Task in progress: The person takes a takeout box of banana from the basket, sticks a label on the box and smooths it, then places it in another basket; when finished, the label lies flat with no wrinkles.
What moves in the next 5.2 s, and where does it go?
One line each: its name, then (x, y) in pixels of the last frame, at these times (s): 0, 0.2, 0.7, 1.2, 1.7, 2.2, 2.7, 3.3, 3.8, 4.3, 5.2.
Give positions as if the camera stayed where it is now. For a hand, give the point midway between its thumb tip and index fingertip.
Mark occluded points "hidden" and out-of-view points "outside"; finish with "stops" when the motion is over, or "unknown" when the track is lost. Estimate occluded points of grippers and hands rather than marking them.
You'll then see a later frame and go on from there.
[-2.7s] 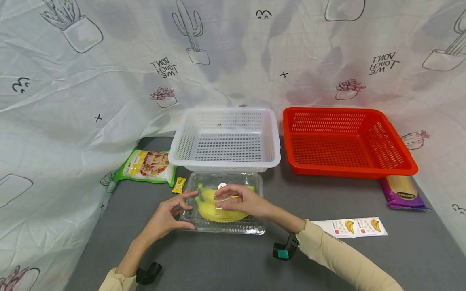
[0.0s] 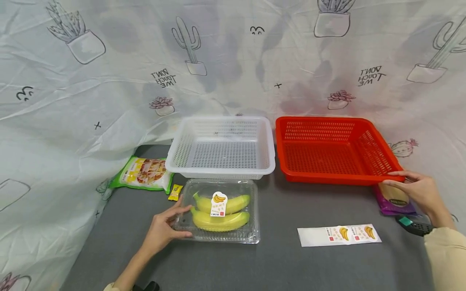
clear plastic takeout box of bananas: (218, 211) (220, 214) (230, 208) (240, 191) (246, 172) (255, 160) (266, 149) (286, 142) (308, 139) (323, 140) (322, 147)
left hand: (188, 222) (189, 224) (197, 217) (206, 200) (213, 182) (222, 174) (232, 165) (254, 152) (279, 147) (296, 148) (307, 151)

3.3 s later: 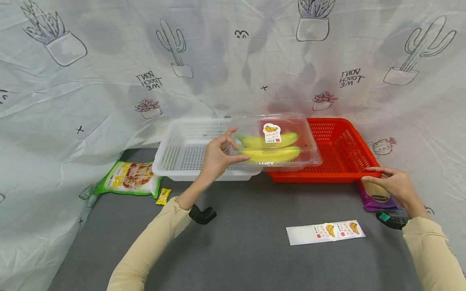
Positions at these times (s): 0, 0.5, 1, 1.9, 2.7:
clear plastic takeout box of bananas: (272, 142) (293, 139) (307, 141) (308, 147) (308, 149)
left hand: (240, 153) (265, 148) (282, 148) (293, 152) (293, 157)

